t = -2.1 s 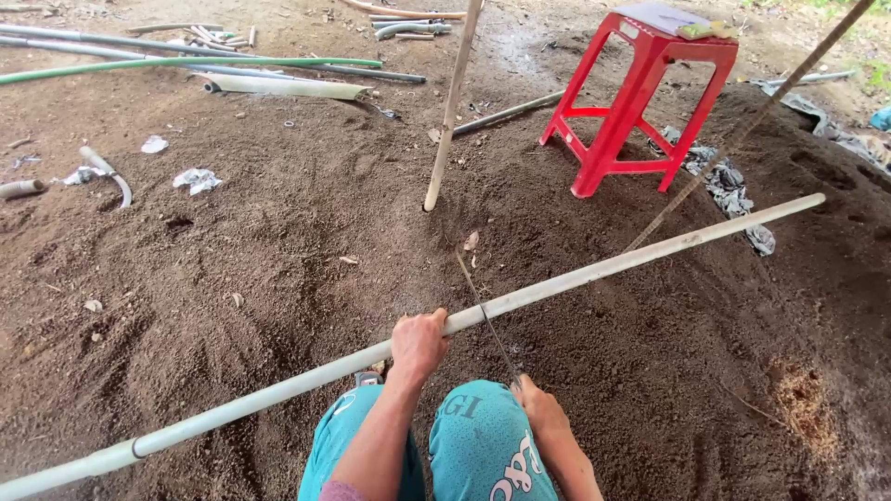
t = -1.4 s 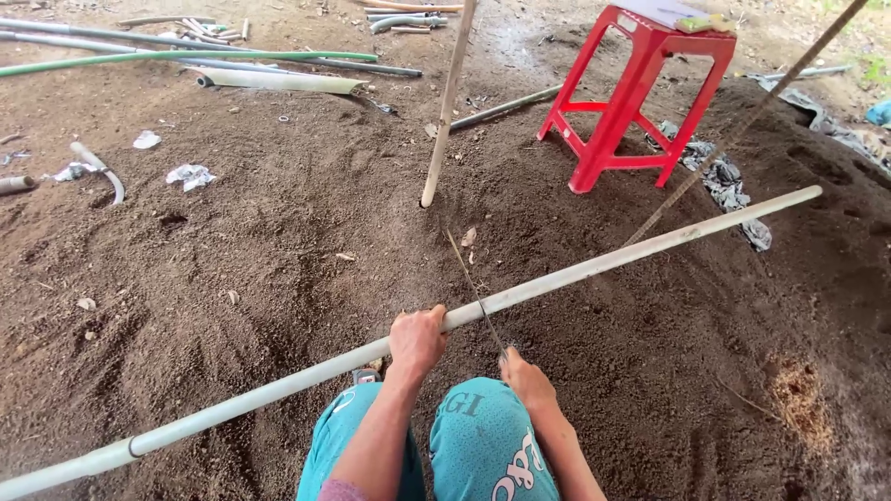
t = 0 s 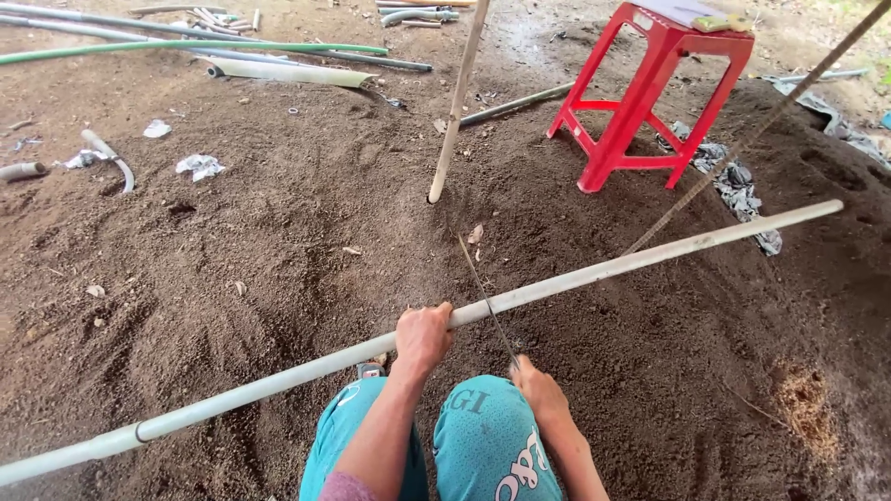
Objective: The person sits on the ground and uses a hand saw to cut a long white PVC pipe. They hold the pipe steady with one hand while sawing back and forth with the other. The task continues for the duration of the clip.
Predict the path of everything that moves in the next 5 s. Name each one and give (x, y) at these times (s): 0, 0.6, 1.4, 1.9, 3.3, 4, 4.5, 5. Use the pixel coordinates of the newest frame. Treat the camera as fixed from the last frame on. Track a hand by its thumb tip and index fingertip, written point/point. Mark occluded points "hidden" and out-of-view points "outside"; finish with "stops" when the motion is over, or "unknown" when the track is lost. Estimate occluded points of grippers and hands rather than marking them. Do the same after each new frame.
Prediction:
hand saw: (491, 310) (491, 310) (487, 310) (482, 297) (480, 302) (480, 292) (479, 296) (481, 307)
right hand: (513, 371)/(516, 379) (511, 363)/(515, 371) (507, 366)/(510, 378) (501, 352)/(506, 356) (493, 358)/(495, 357) (493, 347)/(496, 349) (492, 348)/(496, 352) (498, 363)/(501, 370)

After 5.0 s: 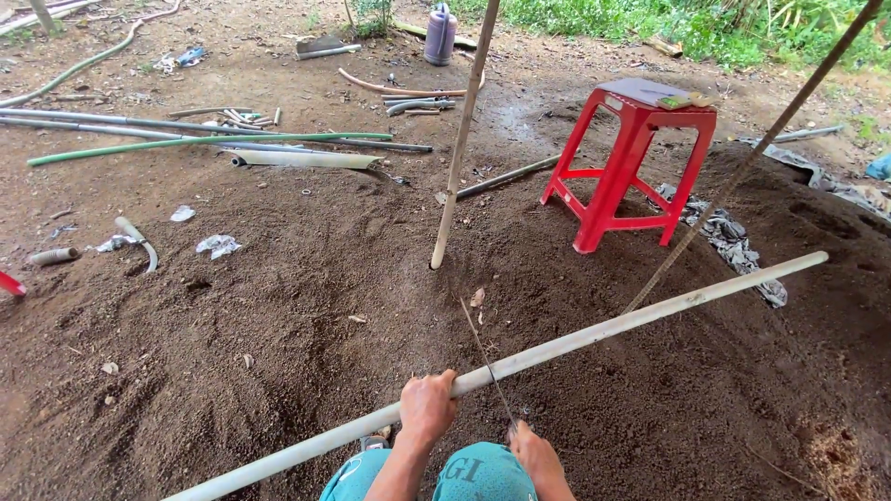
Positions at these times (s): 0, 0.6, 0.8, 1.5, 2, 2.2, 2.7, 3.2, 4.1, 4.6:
right hand: (512, 433)/(516, 441) (500, 423)/(506, 423) (505, 427)/(511, 432) (505, 424)/(509, 432) (511, 432)/(516, 437) (505, 417)/(508, 419) (506, 428)/(512, 431) (515, 451)/(521, 458) (521, 453)/(527, 453) (512, 433)/(516, 444)

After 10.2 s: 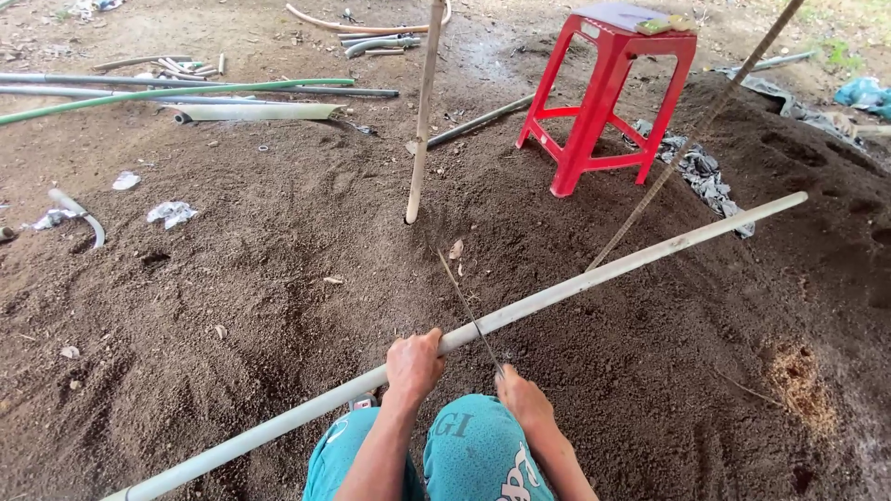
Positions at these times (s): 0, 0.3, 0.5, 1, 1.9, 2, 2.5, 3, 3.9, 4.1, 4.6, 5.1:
hand saw: (476, 326) (482, 339) (474, 323) (480, 335) (477, 337) (472, 323) (474, 331) (484, 346) (475, 328) (482, 343) (482, 342) (475, 327)
right hand: (498, 377)/(503, 386) (505, 394)/(509, 408) (496, 375)/(501, 384) (502, 390)/(508, 401) (500, 390)/(503, 404) (493, 374)/(497, 382) (496, 385)/(501, 391) (506, 403)/(516, 413) (498, 379)/(503, 385) (502, 400)/(513, 409) (507, 396)/(510, 408) (499, 382)/(505, 389)

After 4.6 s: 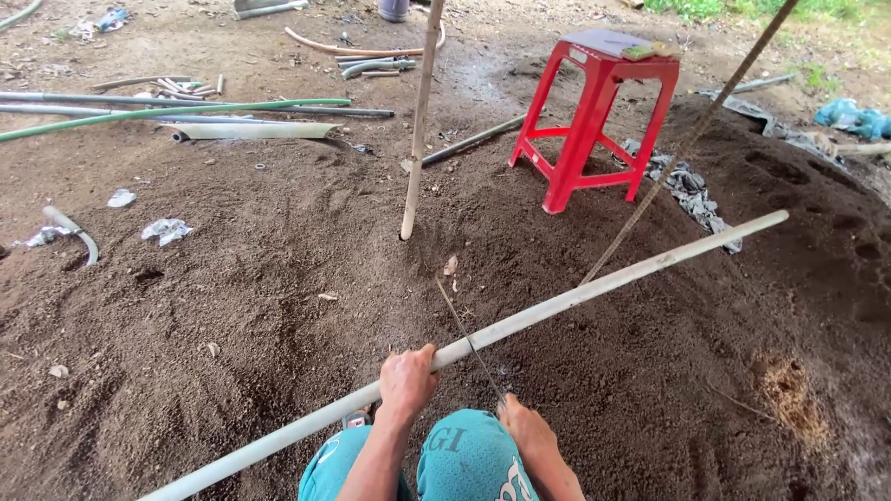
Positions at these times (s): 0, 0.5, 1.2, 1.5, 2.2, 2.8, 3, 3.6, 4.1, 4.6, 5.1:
long white PVC pipe: (443, 356) (442, 356) (440, 354) (439, 355) (441, 354) (445, 354) (443, 353) (452, 358) (452, 360) (460, 358) (483, 356)
hand saw: (476, 354) (469, 339) (476, 357) (475, 357) (468, 339) (481, 357) (472, 341) (481, 347) (477, 338) (487, 343) (510, 336)
left hand: (431, 366)/(426, 366) (433, 365)/(426, 366) (434, 360)/(426, 364) (434, 363)/(425, 362) (432, 362)/(427, 362) (432, 364)/(429, 361) (435, 358)/(428, 362) (439, 366)/(435, 367) (438, 366)/(435, 368) (446, 365)/(443, 364) (469, 360)/(464, 362)
right hand: (501, 407)/(504, 419) (493, 393)/(499, 401) (502, 410)/(506, 421) (499, 413)/(505, 423) (492, 391)/(497, 389) (505, 413)/(508, 422) (495, 393)/(501, 402) (499, 398)/(505, 406) (492, 386)/(498, 393) (507, 397)/(513, 403) (530, 386)/(535, 394)

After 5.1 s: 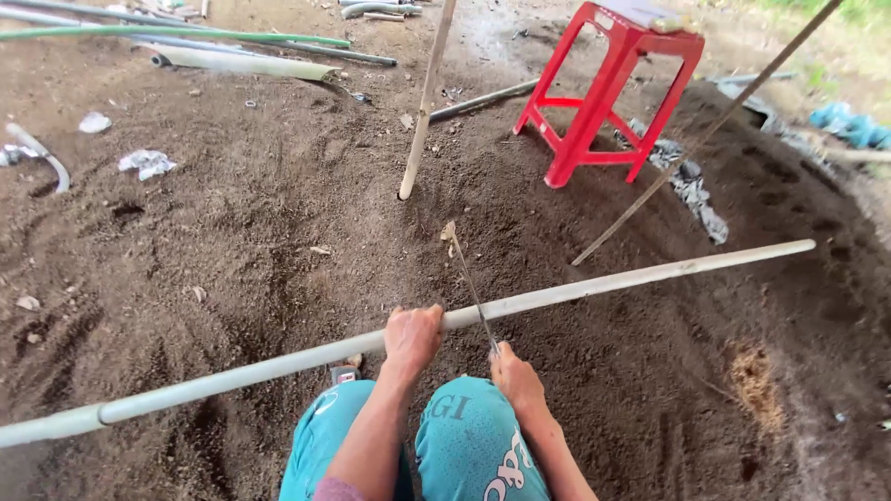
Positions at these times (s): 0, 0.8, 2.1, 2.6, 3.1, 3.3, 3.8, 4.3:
long white PVC pipe: (450, 320) (463, 317) (329, 381) (314, 367) (399, 368) (417, 386) (455, 356) (445, 344)
hand saw: (477, 303) (497, 308) hidden hidden (404, 345) (431, 361) (485, 338) (480, 340)
left hand: (435, 323)/(430, 325) (437, 326)/(442, 321) (307, 395)/(307, 379) (305, 388)/(301, 362) (397, 378)/(394, 375) (416, 392)/(407, 395) (440, 363)/(437, 359) (434, 344)/(426, 354)
right hand: (492, 353)/(495, 361) (517, 353)/(515, 362) unknown

